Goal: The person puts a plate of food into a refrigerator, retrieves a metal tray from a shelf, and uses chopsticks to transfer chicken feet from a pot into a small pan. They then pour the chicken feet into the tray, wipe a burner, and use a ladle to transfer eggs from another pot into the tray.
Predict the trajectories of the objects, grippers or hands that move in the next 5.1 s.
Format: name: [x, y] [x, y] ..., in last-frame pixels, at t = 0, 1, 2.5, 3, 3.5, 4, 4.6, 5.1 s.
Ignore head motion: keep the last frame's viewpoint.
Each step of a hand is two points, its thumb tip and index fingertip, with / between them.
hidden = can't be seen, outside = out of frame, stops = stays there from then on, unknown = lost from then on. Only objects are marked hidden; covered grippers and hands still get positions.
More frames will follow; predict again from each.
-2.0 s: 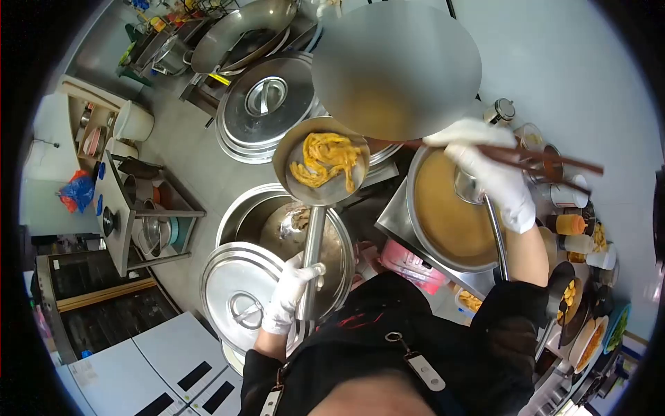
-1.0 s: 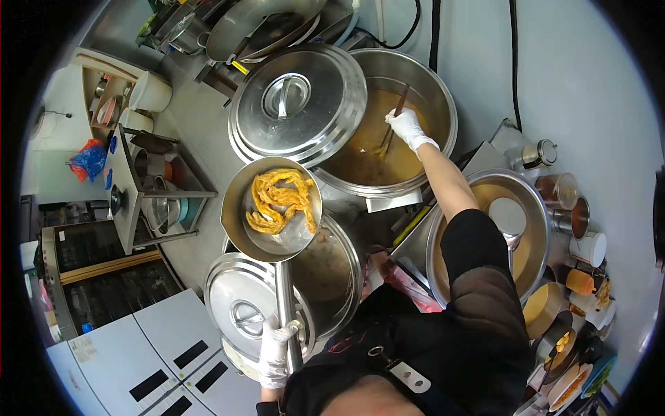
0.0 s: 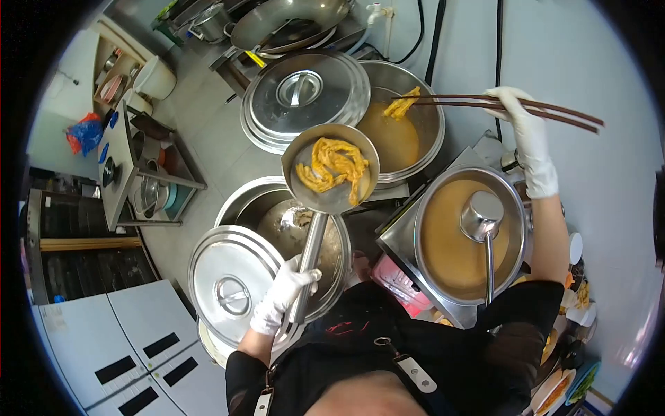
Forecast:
small steel saucepan: [330, 170] [293, 174] [321, 173] [295, 173] [292, 173] [297, 171] [324, 170] [319, 171]
long wooden chopsticks: [499, 104] [426, 108] [426, 143] [414, 115] [381, 136] [421, 113] [489, 112] [466, 155]
left hand: [320, 273]/[318, 265] [302, 281]/[300, 270] [312, 277]/[314, 264] [300, 277]/[299, 265] [310, 270]/[304, 260] [302, 275]/[300, 263] [312, 275]/[313, 263] [310, 277]/[311, 266]
right hand: [504, 89]/[492, 92] [416, 102]/[416, 104] [429, 126]/[417, 133] [405, 106]/[406, 111] [372, 133]/[378, 136] [411, 107]/[411, 110] [518, 109]/[502, 109] [504, 146]/[484, 146]

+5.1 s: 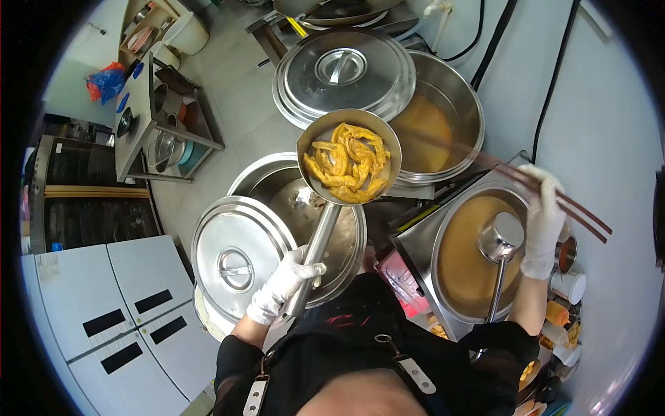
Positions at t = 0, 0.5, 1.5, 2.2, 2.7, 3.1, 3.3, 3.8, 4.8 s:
small steel saucepan: [349, 157] [317, 155] [339, 151] [357, 169] [353, 166] [336, 158] [329, 154] [329, 148] [352, 166]
long wooden chopsticks: [509, 174] [429, 103] [461, 105] [535, 237] [529, 189] [477, 95] [441, 88] [452, 94] [552, 152]
yellow chicken foot: hidden hidden [426, 117] [417, 157] hidden hidden hidden hidden hidden
left hand: [324, 268]/[326, 255] [313, 268]/[311, 255] [324, 266]/[322, 250] [330, 276]/[328, 268] [326, 274]/[329, 263] [321, 273]/[321, 260] [325, 270]/[322, 257] [328, 260]/[322, 247] [323, 274]/[326, 259]
right hand: [549, 175]/[529, 169] [426, 89]/[425, 95] [455, 97]/[453, 100] [519, 224]/[513, 216] [522, 178]/[511, 168] [470, 83]/[469, 85] [443, 77]/[446, 85] [451, 85]/[450, 90] [576, 151]/[559, 141]

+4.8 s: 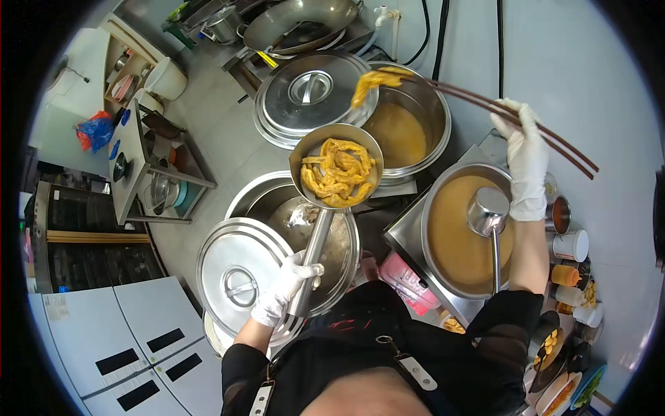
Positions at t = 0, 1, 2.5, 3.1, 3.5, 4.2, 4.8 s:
small steel saucepan: [336, 167] [325, 149] [332, 154] [332, 161] [310, 160] [306, 164] [306, 165]
long wooden chopsticks: [504, 112] [449, 97] [463, 93] [437, 145] [479, 104] [418, 108] [406, 120]
yellow chicken foot: hidden hidden [412, 107] [324, 173] hidden hidden hidden
left hand: [322, 268]/[324, 257] [328, 254]/[324, 246] [324, 260]/[323, 250] [318, 267]/[322, 255] [311, 265]/[310, 255] [333, 258]/[322, 256] [337, 255]/[326, 254]
right hand: [525, 104]/[507, 102] [445, 88]/[441, 92] [463, 83]/[460, 87] [462, 125]/[447, 131] [490, 87]/[478, 94] [410, 106]/[417, 108] [402, 110]/[400, 115]

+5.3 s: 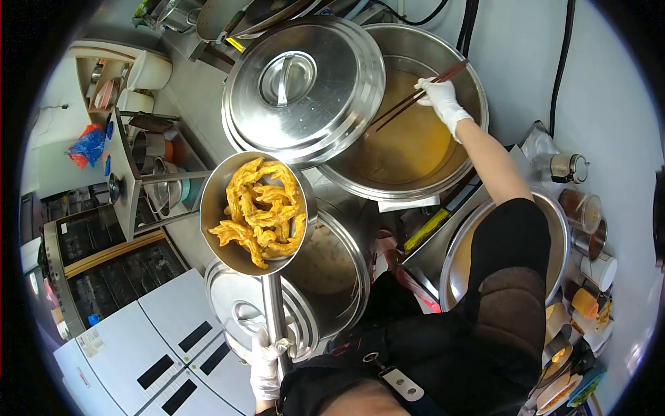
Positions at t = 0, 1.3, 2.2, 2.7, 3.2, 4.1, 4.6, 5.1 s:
small steel saucepan: [256, 214] [276, 228] [247, 220] [238, 225] [245, 221] stops
long wooden chopsticks: [419, 94] outside [417, 74] [400, 93] [406, 88] [398, 120] [401, 87] [389, 132]
left hand: [291, 341]/[290, 321] [282, 344]/[286, 325] [274, 346]/[275, 326] stops
right hand: [419, 80]/[417, 82] outside/[344, 397] [403, 67]/[408, 69] [379, 99]/[384, 98] [396, 80]/[394, 86] [394, 104]/[392, 111] [390, 88]/[392, 84] [375, 134]/[379, 136]

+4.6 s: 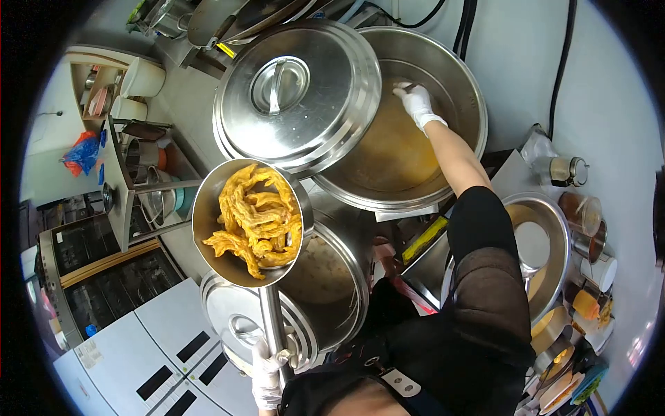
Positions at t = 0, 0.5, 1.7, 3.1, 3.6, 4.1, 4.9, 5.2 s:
small steel saucepan: [250, 223] [250, 221] [249, 219] [353, 228] [386, 182] [404, 118] [399, 109] [400, 96]
long wooden chopsticks: [403, 88] [392, 133] [390, 118] [459, 322] [444, 301] [396, 274] [387, 251] [380, 254]
left hand: [291, 353]/[290, 332] [291, 351]/[290, 329] [288, 351]/[289, 328] [325, 335]/[324, 320] [327, 324]/[317, 303] [343, 269]/[323, 249] [335, 258]/[316, 241] [332, 257]/[310, 242]
right hand: [393, 90]/[395, 86] [378, 135]/[382, 138] [382, 107]/[382, 113] [464, 323]/[457, 306] [434, 305]/[444, 288] [384, 259]/[396, 261] [371, 242]/[389, 245] [367, 244]/[388, 246]

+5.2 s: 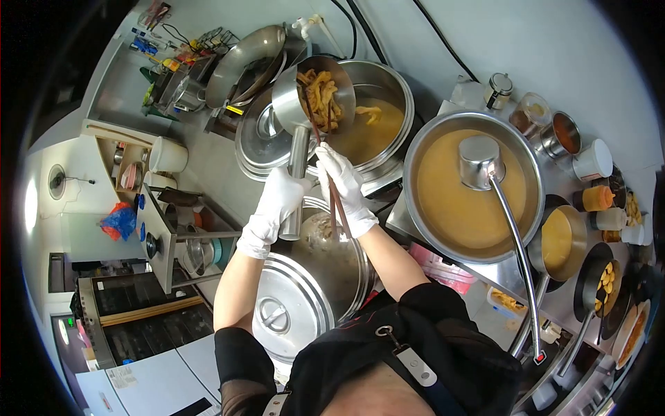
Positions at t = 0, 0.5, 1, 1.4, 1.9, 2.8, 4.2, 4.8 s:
small steel saucepan: [314, 98] [321, 101] [318, 94] [321, 94] [321, 91] [306, 88] [246, 212] [251, 204]
long wooden chopsticks: [326, 166] [331, 163] [331, 161] [333, 161] [335, 162] [323, 160] [358, 137] [398, 107]
left hand: [307, 181]/[297, 183] [314, 181]/[301, 179] [311, 178]/[297, 171] [312, 177]/[299, 175] [313, 177]/[296, 171] [297, 176]/[285, 174] [266, 289]/[273, 286] [267, 287]/[276, 281]
right hand: [322, 168]/[321, 153] [327, 168]/[326, 154] [322, 165]/[325, 146] [326, 164]/[326, 151] [329, 160]/[332, 141] [314, 160]/[318, 140] [352, 128]/[355, 132] [410, 84]/[409, 89]

